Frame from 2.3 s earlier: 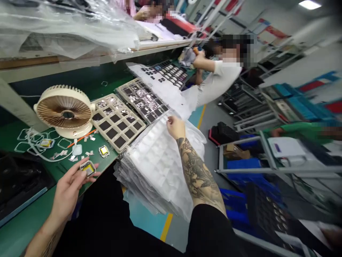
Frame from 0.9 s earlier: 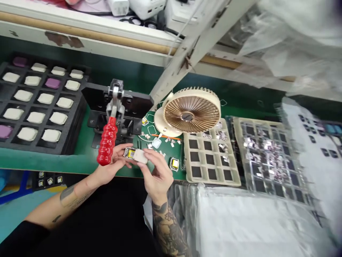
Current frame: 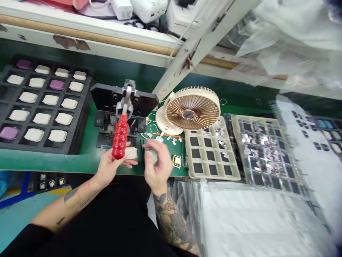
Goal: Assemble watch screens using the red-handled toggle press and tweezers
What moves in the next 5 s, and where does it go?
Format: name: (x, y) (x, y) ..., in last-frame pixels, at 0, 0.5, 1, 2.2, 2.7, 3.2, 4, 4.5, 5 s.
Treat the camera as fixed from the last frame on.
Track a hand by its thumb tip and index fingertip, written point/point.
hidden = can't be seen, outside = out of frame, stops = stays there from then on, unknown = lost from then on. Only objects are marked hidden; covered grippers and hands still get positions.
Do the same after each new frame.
watch body with yellow-taped battery: (130, 154) (107, 154) (103, 157) (95, 137) hidden hidden hidden hidden hidden
beige watch back cover: (131, 153) (107, 153) (103, 156) (94, 136) hidden hidden hidden hidden hidden
watch with beige back: hidden hidden (112, 133) outside outside hidden hidden hidden hidden
watch body with yellow-taped battery: (177, 161) (177, 161) (177, 161) hidden hidden hidden (184, 159) outside (253, 156)
red-handled toggle press: (124, 116) (112, 117) (134, 114) hidden (105, 117) (121, 119) stops
left hand: (128, 153)/(131, 146) (112, 161)/(111, 152) (104, 162)/(107, 150) (22, 118)/(18, 109) (12, 97)/(13, 93) (81, 158)/(80, 152) (130, 171)/(134, 168) unknown
right hand: (148, 153)/(145, 145) (141, 149)/(142, 98) (120, 138)/(114, 132) unknown

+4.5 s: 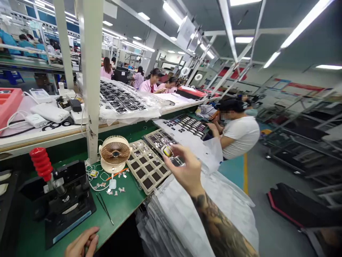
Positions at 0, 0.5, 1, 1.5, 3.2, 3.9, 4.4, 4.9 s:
watch body with yellow-taped battery: (168, 151) (158, 156) (122, 193) (95, 177) hidden hidden hidden hidden
black foam tray of beige and purple watches: (5, 189) (5, 189) (5, 189) (5, 189) outside outside outside (33, 156)
right hand: (165, 156)/(171, 148) (157, 160)/(157, 156) (123, 196)/(120, 189) (98, 180)/(97, 172) outside outside outside outside

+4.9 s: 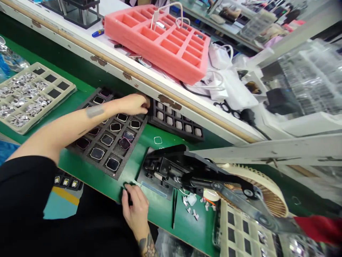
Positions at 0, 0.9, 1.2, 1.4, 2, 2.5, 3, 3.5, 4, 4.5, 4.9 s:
black foam tray of beige and purple watches: (175, 120) (193, 130) (198, 133) (201, 134) stops
black tweezers: (174, 208) (174, 208) (174, 208) (174, 208) (174, 208) (180, 212) (202, 244) (177, 220) (167, 228) (189, 229) (203, 253)
purple watch case with screen: (125, 143) (125, 143) (125, 143) (125, 143) (122, 144) (146, 181) (155, 196) (163, 202) (160, 203) (146, 196) (157, 208)
right hand: (126, 192)/(123, 186) (121, 192)/(121, 187) (123, 193)/(121, 187) (132, 208)/(129, 201) (180, 219)/(181, 212) (179, 218)/(177, 206) (190, 243)/(196, 239) (171, 214)/(178, 212) (163, 219)/(164, 215) (181, 225)/(179, 223) (185, 235)/(189, 231)

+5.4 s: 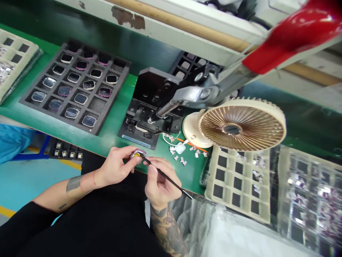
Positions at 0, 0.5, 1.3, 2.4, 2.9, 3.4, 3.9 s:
black tweezers: (167, 177) (164, 175) (176, 165) (194, 167) (191, 167) stops
purple watch case with screen: (138, 154) (138, 152) (144, 150) (150, 154) (145, 154) (148, 157) (147, 158)
left hand: (142, 157)/(143, 159) (142, 156)/(144, 145) (139, 145)/(147, 141) (149, 158)/(148, 152) (148, 158)/(147, 155) (147, 155)/(152, 150) (146, 156)/(149, 153)
right hand: (150, 165)/(151, 162) (152, 170)/(151, 166) (162, 158)/(160, 156) (184, 171)/(198, 167) (186, 159)/(181, 157) (159, 160)/(155, 163) (157, 159)/(153, 164)

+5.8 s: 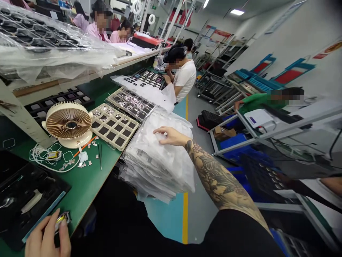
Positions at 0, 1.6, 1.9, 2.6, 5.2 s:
purple watch case with screen: (62, 220) (80, 170) stops
stack of clear plastic trays with white liners: (160, 153) (180, 153) (149, 152) (85, 177) (85, 177)
left hand: (67, 219)/(61, 208) (124, 148)/(137, 153) (128, 147)/(129, 146) (131, 178)/(129, 170) unknown

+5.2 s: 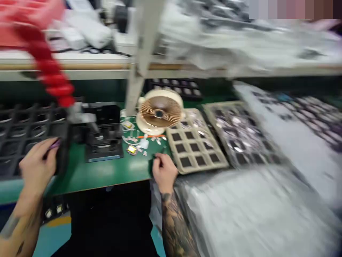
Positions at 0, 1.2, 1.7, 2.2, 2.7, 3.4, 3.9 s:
black tweezers: (160, 153) (157, 152) (153, 168) (126, 171) (129, 172) (126, 172) (131, 167)
silver watch case with screen: hidden (47, 165) (50, 163) (110, 169) (110, 168) (110, 168) (107, 165)
right hand: (157, 158)/(152, 156) (156, 158)/(152, 154) (147, 163)/(148, 161) (123, 170)/(122, 167) (124, 170)/(124, 167) (122, 169)/(121, 167) (129, 167)/(130, 163)

